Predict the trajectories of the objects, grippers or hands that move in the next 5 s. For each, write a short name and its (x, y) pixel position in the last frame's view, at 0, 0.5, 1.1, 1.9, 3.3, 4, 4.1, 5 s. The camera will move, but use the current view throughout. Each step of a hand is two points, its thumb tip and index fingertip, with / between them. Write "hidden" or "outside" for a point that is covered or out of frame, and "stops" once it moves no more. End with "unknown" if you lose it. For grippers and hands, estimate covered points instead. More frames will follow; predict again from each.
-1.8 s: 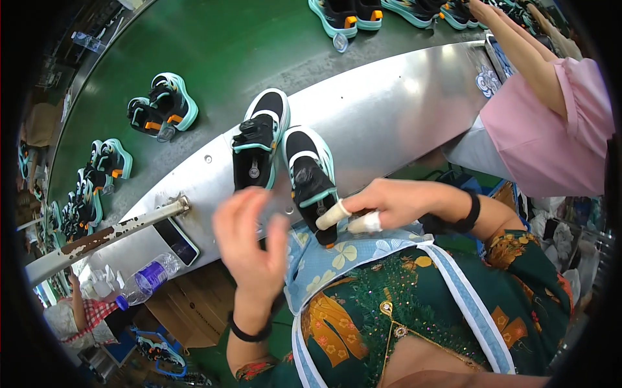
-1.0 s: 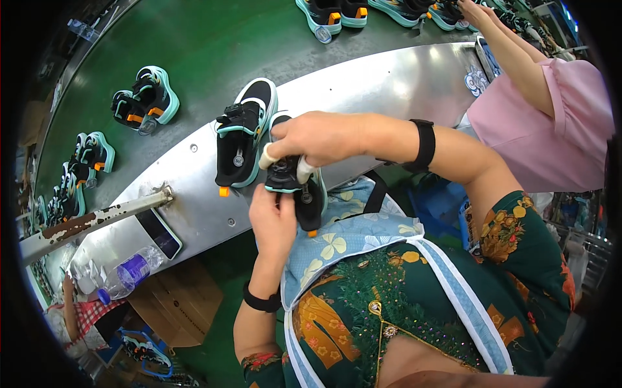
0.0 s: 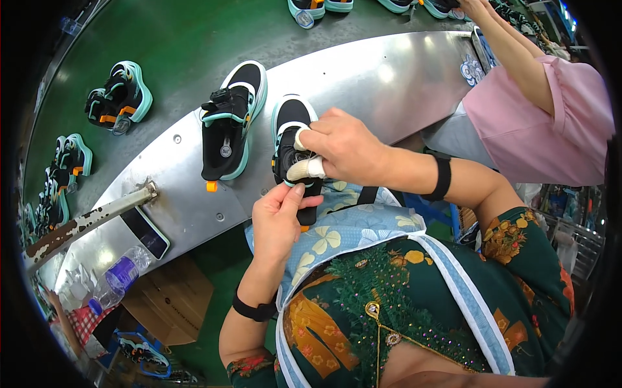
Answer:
black and mint sneaker: (231, 123) (231, 123) (231, 123) (231, 123) (263, 164) (257, 151) (260, 152) (255, 156)
black and mint sneaker: (295, 155) (294, 156) (294, 157) (300, 157) (328, 168) stops
left hand: (300, 184)/(312, 186) (303, 186)/(314, 189) (302, 184)/(313, 188) (294, 170)/(311, 190) (230, 180)/(231, 176) (272, 179)/(281, 182) (267, 178)/(276, 181) (264, 184)/(273, 181)
right hand: (304, 170)/(294, 148) (308, 174)/(304, 156) (303, 176)/(301, 154) (318, 175)/(295, 155) (282, 170)/(253, 158) (282, 155)/(261, 146) (281, 158)/(265, 149) (277, 169)/(266, 156)

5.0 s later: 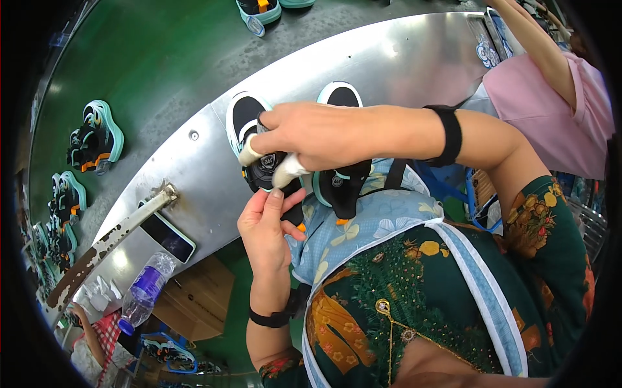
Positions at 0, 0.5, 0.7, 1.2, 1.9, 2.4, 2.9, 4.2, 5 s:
black and mint sneaker: (260, 155) (258, 152) (260, 154) (262, 151) (263, 150) (271, 146) (238, 119) (118, 101) (118, 101)
black and mint sneaker: (341, 165) (341, 165) (341, 165) (341, 165) (341, 165) (341, 165) (289, 138) (147, 69) (147, 69)
black and mint sneaker: (296, 3) (296, 3) (296, 3) (296, 3) (296, 3) (296, 3) (296, 3) (340, 143) (345, 128)
left hand: (275, 187)/(284, 181) (277, 187)/(286, 181) (278, 187)/(287, 182) (273, 181)/(288, 179) (264, 170)/(284, 178) (266, 168)/(285, 170) (258, 157)/(245, 118) (310, 170)/(299, 171) (330, 160)/(338, 166)
right hand: (288, 172)/(274, 160) (276, 161)/(269, 150) (283, 167)/(272, 157) (275, 169)/(267, 144) (291, 163)/(268, 155) (292, 141)/(264, 124) (334, 145)/(307, 109) (336, 140)/(297, 129) (341, 149)/(335, 131)

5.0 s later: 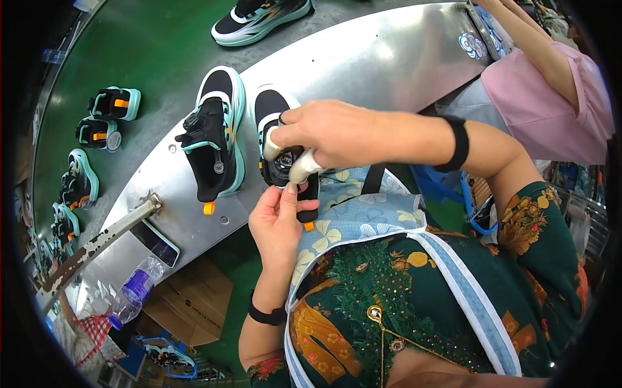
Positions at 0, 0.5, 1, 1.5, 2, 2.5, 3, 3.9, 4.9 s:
black and mint sneaker: (214, 136) (214, 136) (214, 136) (214, 136) (214, 136) (214, 136) (217, 145) (234, 156) (219, 149)
left hand: (290, 182)/(302, 187) (300, 180)/(310, 195) (302, 180)/(314, 197) (301, 177)/(315, 190) (287, 176)/(310, 182) (285, 174)/(306, 186) (193, 176)/(196, 166) (231, 185)/(240, 194) (239, 175)/(247, 176)
right hand: (297, 171)/(290, 153) (297, 170)/(297, 152) (302, 166)/(298, 146) (301, 165)/(298, 150) (307, 174)/(284, 161) (313, 166)/(276, 159) (245, 121)/(205, 100) (233, 171)/(222, 163) (230, 162)/(224, 149)

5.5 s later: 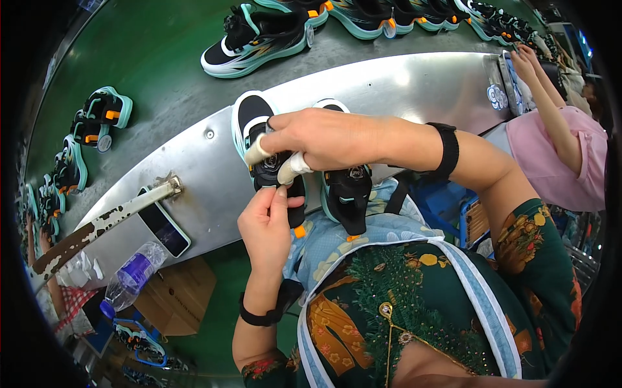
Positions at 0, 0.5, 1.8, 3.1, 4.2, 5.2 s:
black and mint sneaker: (266, 155) (133, 59) stops
black and mint sneaker: (253, 46) (253, 46) (253, 46) (299, 149) (320, 152) (337, 150)
black and mint sneaker: (292, 7) (292, 7) (292, 7) (292, 7) (376, 164) (388, 157)
left hand: (282, 188)/(291, 192) (304, 214)/(290, 204) (261, 201)/(257, 186) (271, 161)/(272, 162) (327, 159)/(322, 144) (343, 165)/(340, 142)
right hand: (285, 166)/(273, 154) (348, 138)/(339, 107) (379, 220)/(349, 197) (314, 157)/(291, 151) (375, 185)/(375, 166) (379, 174)/(381, 154)

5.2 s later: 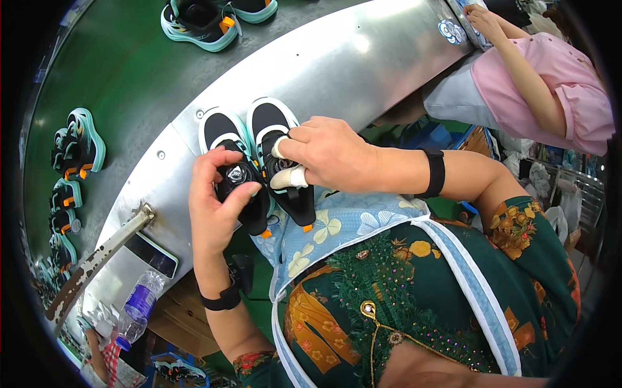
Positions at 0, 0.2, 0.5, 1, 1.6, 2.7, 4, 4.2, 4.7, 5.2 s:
black and mint sneaker: (233, 167) (236, 165) (239, 165) (246, 159) (246, 159) (256, 178) (208, 148) (98, 149) (87, 124) (87, 124)
black and mint sneaker: (282, 160) (283, 157) (289, 158) (296, 153) (300, 143) (302, 151) (261, 142) (131, 119) (105, 91) (105, 91)
black and mint sneaker: (197, 26) (197, 26) (197, 26) (197, 26) (197, 26) (197, 26) (197, 26) (197, 26) (156, 56) (213, 137)
black and mint sneaker: (251, 9) (251, 9) (251, 9) (251, 9) (251, 9) (251, 9) (251, 9) (251, 9) (277, 1) (297, 127)
left hand: (245, 180)/(236, 156) (244, 179)/(237, 153) (247, 180)/(241, 151) (295, 186)/(311, 184) (296, 172)/(313, 170) (271, 189)/(258, 161) (270, 205)/(247, 179) (123, 176)/(123, 165) (179, 75)/(165, 62) (258, 209)/(247, 170)
right hand: (286, 178)/(279, 156) (294, 183)/(286, 159) (299, 185)/(298, 165) (301, 169)/(289, 151) (315, 159)/(291, 140) (232, 143)/(218, 122) (287, 118)/(272, 98) (237, 52)/(225, 24) (283, 20)/(297, 14) (347, 183)/(317, 168)

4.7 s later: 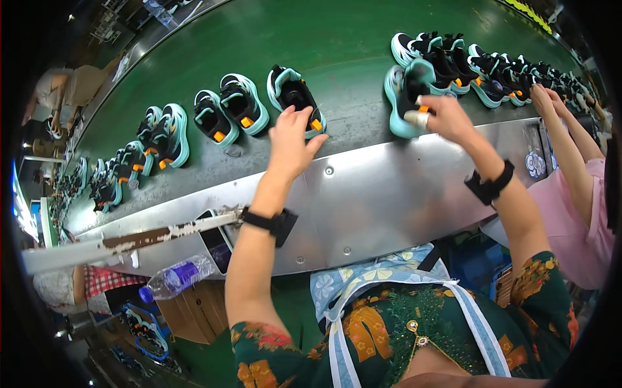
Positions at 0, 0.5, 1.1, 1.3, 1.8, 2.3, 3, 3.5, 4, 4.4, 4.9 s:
black and mint sneaker: (294, 99) (321, 194) (321, 194) (321, 194) (321, 194) (327, 205) (356, 210) (361, 205) (362, 215) (370, 225) (371, 222)
black and mint sneaker: (408, 97) (399, 226) (397, 223) (396, 219) (411, 219) (420, 240) (420, 240) (420, 240) (418, 236) (424, 231) (421, 226)
left hand: (310, 127)/(301, 109) (341, 270)/(349, 241) (372, 245)/(364, 229) (361, 225)/(358, 220) (394, 237)/(397, 243) (301, 209)/(301, 204) (347, 232)/(345, 230) (356, 224)/(349, 228) (374, 242)/(362, 253) (377, 233)/(379, 224) (375, 235)/(379, 217)
right hand: (409, 118)/(420, 114) (413, 276)/(396, 257) (425, 216)/(406, 193) (401, 224)/(376, 212) (411, 234)/(392, 219) (355, 197)/(331, 172) (373, 214)/(344, 203) (372, 213)/(366, 203) (419, 233)/(403, 216) (416, 232)/(414, 216) (412, 238)/(415, 219)

